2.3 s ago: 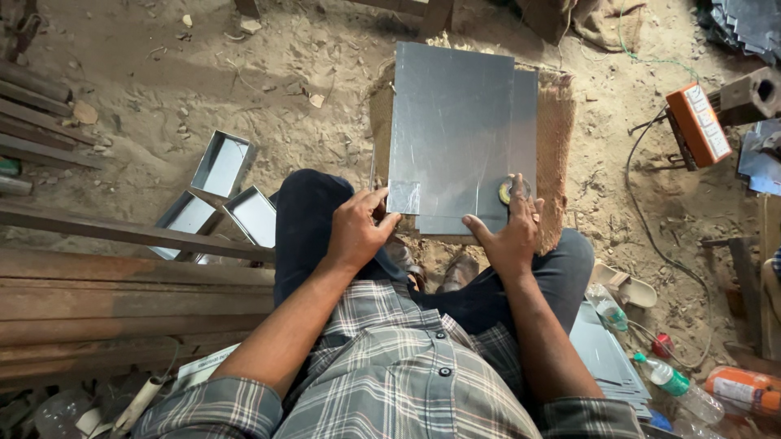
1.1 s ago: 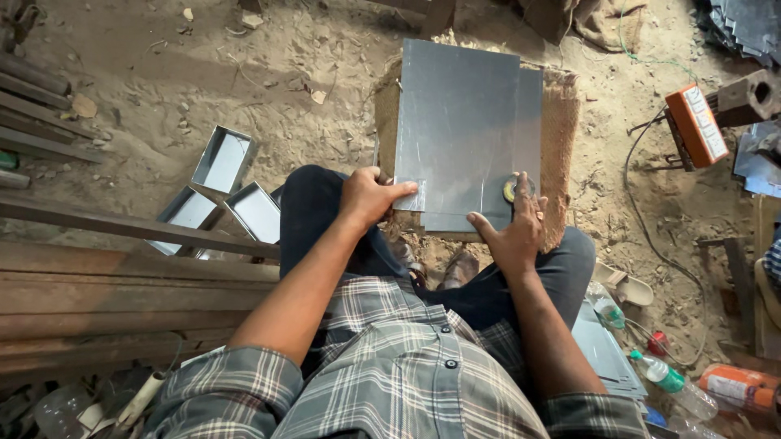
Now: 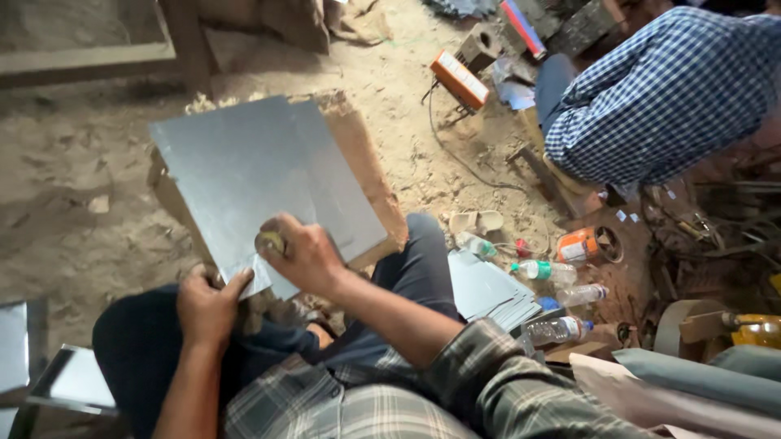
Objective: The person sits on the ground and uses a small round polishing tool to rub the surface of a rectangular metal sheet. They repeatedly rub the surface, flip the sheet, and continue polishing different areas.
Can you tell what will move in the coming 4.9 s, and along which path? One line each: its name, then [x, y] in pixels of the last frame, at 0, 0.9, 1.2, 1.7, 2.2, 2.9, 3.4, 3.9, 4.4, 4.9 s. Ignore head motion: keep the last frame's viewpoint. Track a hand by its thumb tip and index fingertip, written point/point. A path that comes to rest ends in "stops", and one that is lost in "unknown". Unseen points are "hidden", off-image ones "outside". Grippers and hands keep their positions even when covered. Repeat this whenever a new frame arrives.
small round yellowish tool: [270, 243] [279, 258] [267, 239] [283, 264] [291, 295] [265, 239] [273, 248] [288, 287] [250, 236] [240, 244]
left hand: [248, 271]/[225, 285] [255, 260]/[234, 274] [253, 263]/[234, 273] [254, 263]/[231, 276] [254, 262]/[231, 276] [255, 264]/[231, 277] [255, 262]/[228, 277] [256, 263]/[228, 282] [258, 265]/[231, 278] [253, 267]/[234, 268]
right hand: [261, 243]/[266, 228] [266, 254]/[267, 237] [263, 248]/[263, 232] [264, 258]/[264, 244] [281, 291]/[280, 281] [265, 246]/[267, 225] [274, 255]/[277, 238] [282, 281]/[278, 262] [252, 243]/[243, 227] [230, 251]/[224, 238]

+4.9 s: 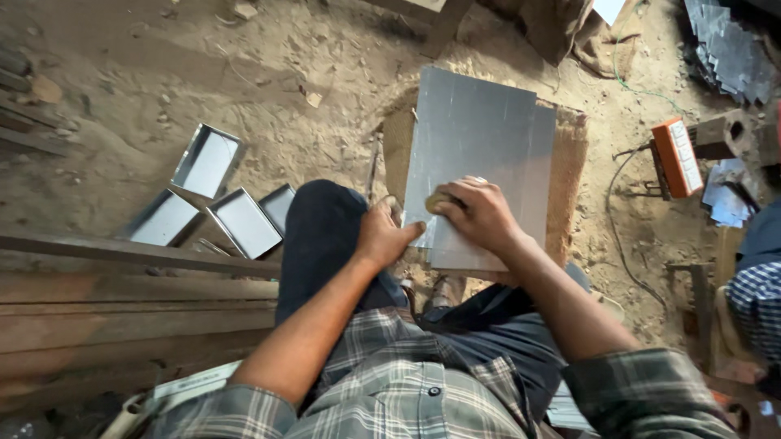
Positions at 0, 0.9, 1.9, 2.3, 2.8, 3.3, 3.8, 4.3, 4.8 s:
small round yellowish tool: [437, 202] [421, 214] [431, 223] [437, 225] [488, 229] [526, 296] [504, 299] hidden hidden
small square metal template: [419, 230] [420, 241] [414, 243] [414, 244] [407, 241] [385, 238] [429, 244] [453, 282] [427, 213]
rectangular grey metal sheet: [471, 162] [471, 162] [471, 162] [471, 162] [471, 162] [471, 162] [498, 188] [503, 203] [702, 348]
left hand: [422, 224]/[405, 215] [425, 237]/[401, 228] [416, 241]/[390, 235] [414, 241]/[389, 236] [411, 236]/[383, 234] [405, 241]/[383, 228] [445, 250]/[439, 252] [465, 288]/[460, 290] [432, 215]/[429, 217]
right hand: [427, 203]/[428, 190] [424, 215]/[423, 202] [417, 223]/[415, 211] [419, 225]/[414, 219] [491, 235]/[492, 223] [532, 296]/[527, 289] [513, 306]/[502, 282] [524, 261]/[514, 262] [691, 396]/[673, 396]

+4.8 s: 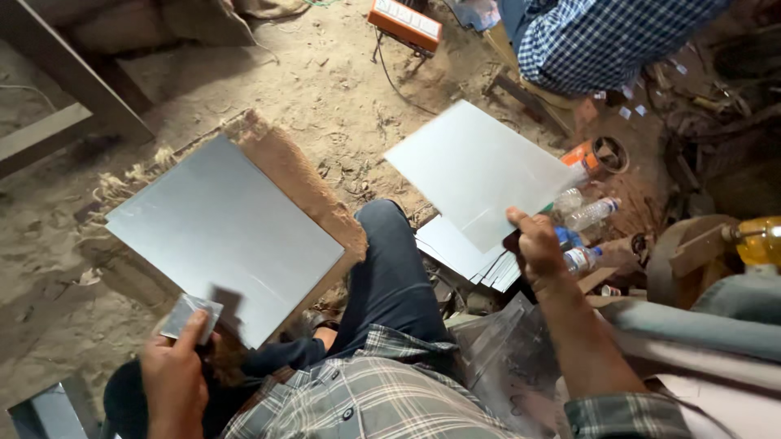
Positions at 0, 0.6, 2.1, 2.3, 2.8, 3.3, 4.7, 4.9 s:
small square metal template: [192, 318] [204, 308] [233, 298] [244, 322] [227, 327] [186, 334] [185, 319] [178, 330]
rectangular grey metal sheet: [480, 172] [508, 245] [474, 256] stops
rectangular grey metal sheet: [225, 238] [225, 238] [254, 243] [251, 247] [232, 250] [226, 253] [222, 259] [214, 260]
left hand: [197, 316]/[200, 317] [209, 298]/[202, 304] [239, 299]/[234, 307] [243, 314]/[229, 308] [222, 326]/[219, 314] [183, 335]/[192, 327] [185, 320]/[190, 323] [184, 327]/[183, 326]
right hand: [508, 208]/[501, 218] [517, 249]/[518, 252] [347, 282]/[349, 229] [338, 292]/[346, 228] [312, 320]/[312, 243] [308, 311]/[312, 244] [305, 319]/[299, 256] [323, 299]/[306, 256]

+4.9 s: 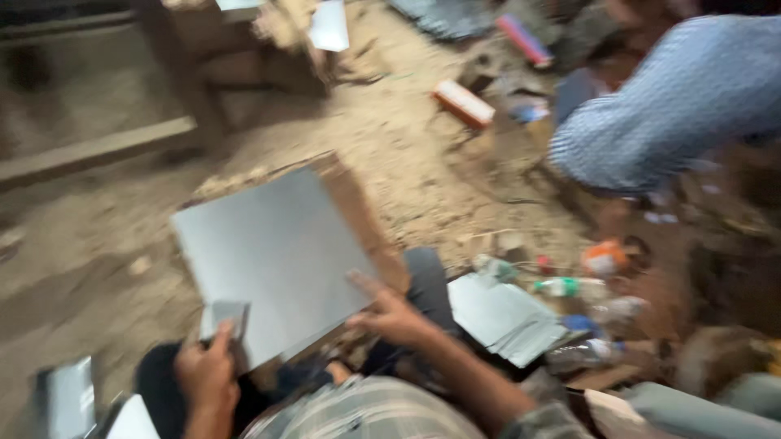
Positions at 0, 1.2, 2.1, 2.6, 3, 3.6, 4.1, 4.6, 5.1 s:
small square metal template: [223, 321] [225, 325] [244, 319] [243, 315] [239, 318] [248, 308] [247, 332] stops
rectangular grey metal sheet: [271, 263] [264, 261] [287, 261] [275, 262] [268, 264] [272, 255] [266, 263] stops
left hand: [230, 319]/[228, 318] [232, 335]/[234, 338] [235, 316]/[233, 317] [237, 313]/[236, 318] [233, 317]/[232, 316] [227, 311]/[223, 315] [229, 338]/[223, 342] [233, 336]/[227, 343] [237, 339]/[232, 346]
right hand: [360, 323]/[358, 277] [353, 298]/[361, 248] [324, 335]/[347, 257] [326, 300]/[345, 250] [332, 295]/[343, 249] [375, 245]/[377, 196] [327, 322]/[330, 259] [333, 330]/[327, 261] [328, 328]/[323, 261]

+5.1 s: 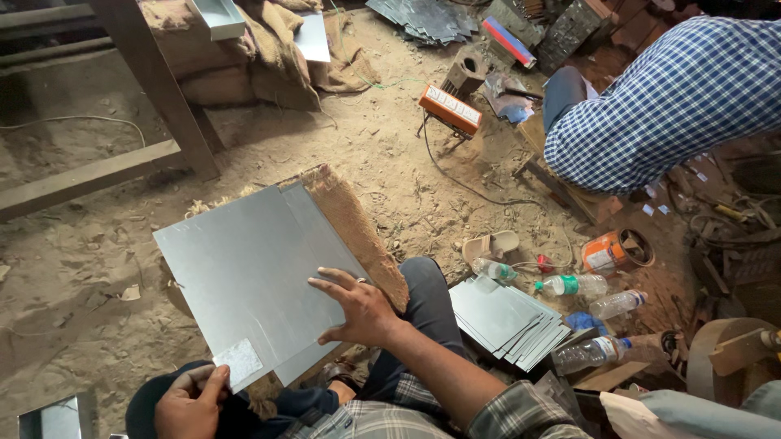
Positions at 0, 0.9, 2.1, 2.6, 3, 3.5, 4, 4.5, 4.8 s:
small square metal template: [238, 362] [232, 356] [237, 361] [238, 346] [242, 347] [241, 350] stops
rectangular grey metal sheet: [248, 285] [235, 282] [233, 276] [238, 266] stops
left hand: [223, 371]/[218, 379] [221, 359]/[221, 373] [245, 376]/[220, 343] [248, 365]/[212, 346] [251, 374]/[221, 336] [243, 373]/[220, 340] [242, 372]/[211, 337] [238, 371]/[229, 373] [237, 369]/[228, 374]
right hand: [316, 352]/[307, 283] [311, 330]/[310, 269] [315, 330]/[313, 277] [320, 314]/[321, 267] [318, 315]/[320, 268] [319, 315]/[320, 269] stops

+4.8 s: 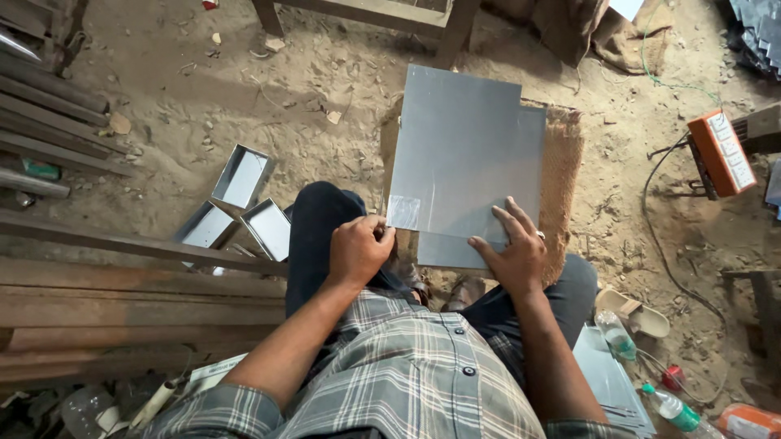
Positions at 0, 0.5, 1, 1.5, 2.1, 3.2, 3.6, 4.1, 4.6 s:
small round yellowish tool: hidden hidden hidden [496, 259] [440, 202] [437, 229] [438, 228] [436, 219] [437, 197]
left hand: [394, 226]/[385, 224] [394, 226]/[385, 227] [390, 209]/[384, 204] [418, 209]/[400, 198] [419, 209]/[401, 199] [419, 208]/[400, 201] stops
right hand: [470, 241]/[497, 209] [469, 240]/[496, 209] [552, 255]/[546, 223] [503, 258]/[499, 242] [442, 194]/[452, 193] [434, 213]/[444, 223] [435, 211]/[446, 220] [435, 212]/[442, 219] [433, 201]/[443, 208]

